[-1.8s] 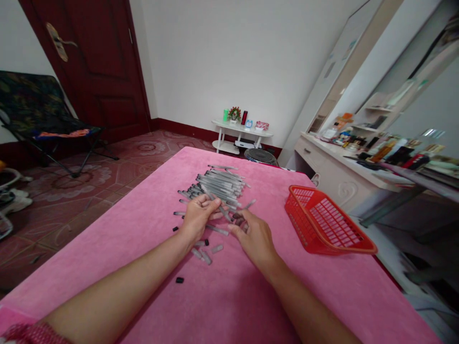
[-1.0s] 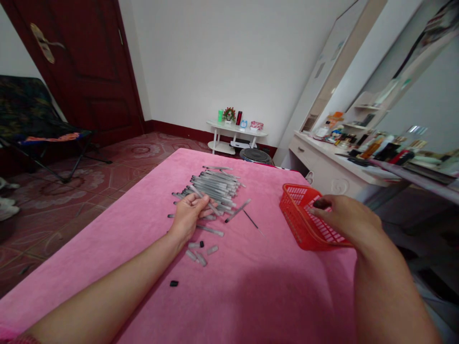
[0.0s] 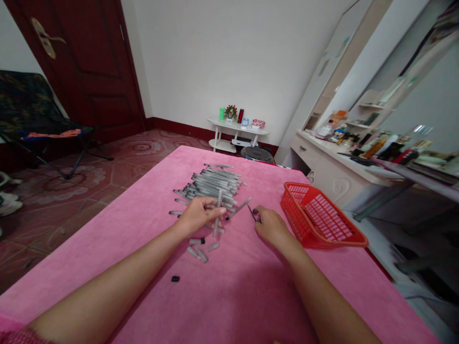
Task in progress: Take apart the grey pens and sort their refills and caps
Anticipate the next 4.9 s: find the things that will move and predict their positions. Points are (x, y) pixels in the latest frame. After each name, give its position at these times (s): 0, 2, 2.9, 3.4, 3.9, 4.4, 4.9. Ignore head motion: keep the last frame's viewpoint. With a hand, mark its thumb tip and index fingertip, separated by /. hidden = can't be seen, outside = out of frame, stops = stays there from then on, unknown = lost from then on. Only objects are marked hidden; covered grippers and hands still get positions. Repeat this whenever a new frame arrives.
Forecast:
grey pen barrel: (218, 212) (223, 220) (231, 219) (312, 193) hidden hidden hidden
black pen refill: (252, 215) (244, 218) (244, 218) (244, 218) (244, 218) hidden hidden
left hand: (226, 211)/(225, 211) (233, 219)/(231, 218) (233, 214)/(239, 218) (216, 203)/(222, 202) (229, 228)/(233, 222) (234, 234)/(236, 229) (230, 217)/(235, 212)
right hand: (260, 223)/(254, 215) (314, 203)/(318, 207) (234, 214)/(229, 208) (312, 187)/(313, 181) (272, 200)/(268, 197) (236, 224)/(234, 223) (243, 217)/(244, 217)

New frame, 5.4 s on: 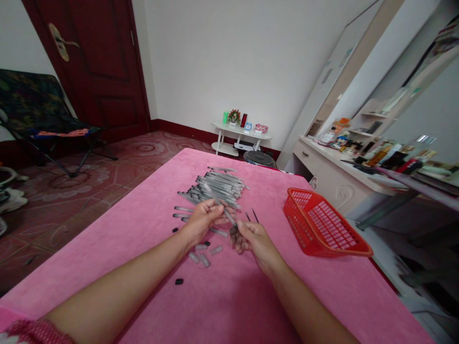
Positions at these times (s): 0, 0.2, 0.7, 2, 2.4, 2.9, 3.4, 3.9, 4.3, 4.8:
grey pen: (225, 212) (225, 213) (223, 213) (222, 214) (222, 214) (222, 213) (221, 214) (215, 205) (209, 202) (214, 202)
black pen end plug: hidden hidden hidden hidden (236, 228) (236, 230) (234, 231) (233, 233) (232, 234) (216, 266)
left hand: (225, 208)/(227, 206) (226, 210)/(225, 207) (224, 209)/(223, 208) (225, 210)/(223, 209) (226, 210)/(222, 211) (226, 209)/(221, 212) (225, 209)/(222, 209) (221, 205)/(218, 208) (215, 199)/(214, 202) (220, 203)/(219, 206)
right hand: (239, 220)/(232, 234) (235, 223)/(234, 236) (235, 225)/(235, 235) (235, 225)/(234, 235) (235, 232)/(237, 235) (237, 231)/(239, 234) (235, 226)/(234, 239) (234, 235)/(235, 237) (233, 238)/(233, 241) (232, 235)/(231, 245)

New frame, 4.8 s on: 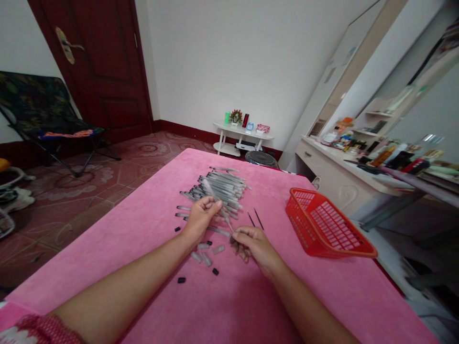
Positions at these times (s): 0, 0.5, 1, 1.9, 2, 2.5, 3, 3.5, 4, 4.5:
grey pen: (216, 202) (202, 191) (240, 222) (236, 221) (236, 220) (229, 227) (215, 209) (232, 215) (319, 206) hidden
black pen refill: (231, 227) (254, 219) stops
clear pen cap: hidden hidden hidden hidden hidden (241, 227) (224, 249) stops
left hand: (222, 202)/(221, 205) (209, 192)/(210, 194) (223, 226)/(241, 219) (232, 219)/(227, 229) (232, 222)/(236, 222) (236, 228)/(223, 238) (220, 202)/(222, 200) (237, 214)/(234, 207) (215, 215)/(216, 213) (218, 211)/(220, 209)
right hand: (234, 235)/(233, 244) (277, 237)/(279, 246) (256, 216)/(258, 231) (253, 223)/(253, 229) (251, 220)/(253, 233) (248, 229)/(243, 235) (234, 244)/(232, 236) (240, 232)/(238, 223) (320, 210)/(323, 210) (294, 208)/(292, 208)

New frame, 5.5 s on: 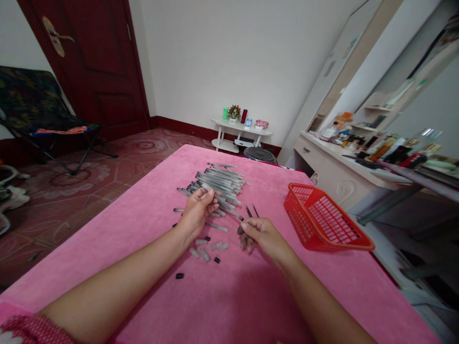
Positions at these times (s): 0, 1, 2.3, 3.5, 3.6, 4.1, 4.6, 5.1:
grey pen: (223, 204) (225, 208) (225, 209) (225, 209) (225, 209) (221, 204) (221, 207) (195, 186)
black pen refill: hidden hidden hidden hidden hidden hidden (239, 224) (252, 212)
black pen end plug: (242, 219) (240, 222) (240, 222) (240, 224) (241, 224) (242, 227) (231, 238) (231, 238)
left hand: (216, 191)/(215, 192) (224, 200)/(222, 201) (224, 202)/(223, 203) (224, 201)/(222, 204) (224, 202)/(222, 205) (220, 197)/(216, 202) (226, 203)/(221, 206) (202, 184)/(201, 188)
right hand: (241, 222)/(241, 234) (244, 217)/(239, 227) (239, 222)/(242, 227) (240, 225)/(241, 229) (241, 226)/(242, 229) (246, 228)/(248, 231) (238, 228)/(238, 232) (271, 232)/(271, 238)

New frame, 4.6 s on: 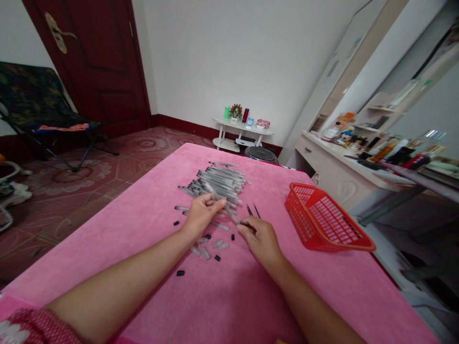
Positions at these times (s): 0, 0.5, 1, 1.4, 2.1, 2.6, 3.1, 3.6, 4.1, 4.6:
grey pen: (222, 205) (196, 184) (240, 212) (239, 226) (238, 233) (234, 231) (220, 203) (237, 214) (242, 200) (308, 204)
black pen refill: (240, 223) (254, 211) stops
clear pen cap: hidden hidden hidden hidden hidden (242, 235) (235, 238) (224, 259) stops
left hand: (227, 201)/(222, 204) (203, 182)/(202, 187) (238, 221)/(237, 229) (234, 230)/(239, 229) (236, 237)/(234, 242) (234, 235)/(233, 233) (223, 200)/(227, 203) (236, 217)/(245, 206) (235, 202)/(236, 193) (200, 213)/(205, 211)
right hand: (238, 226)/(239, 230) (272, 231)/(272, 237) (248, 217)/(250, 204) (244, 227)/(246, 240) (248, 236)/(246, 246) (240, 227)/(242, 244) (236, 238)/(234, 237) (239, 226)/(241, 214) (249, 218)/(246, 214) (315, 213)/(317, 213)

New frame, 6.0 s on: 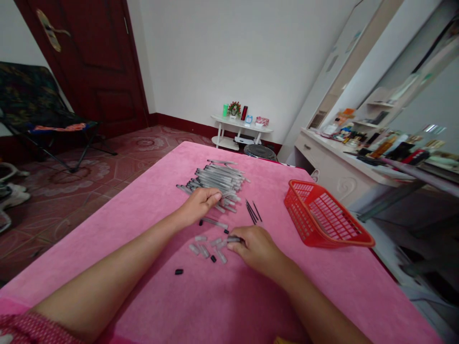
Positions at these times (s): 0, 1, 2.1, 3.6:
grey pen: (222, 199) (230, 206) stops
clear pen cap: (232, 240) (232, 256) stops
left hand: (223, 196)/(222, 206) (226, 198)/(222, 195) stops
right hand: (230, 245)/(231, 247) (240, 218)/(239, 227) (239, 220)/(241, 226) (238, 222)/(242, 224)

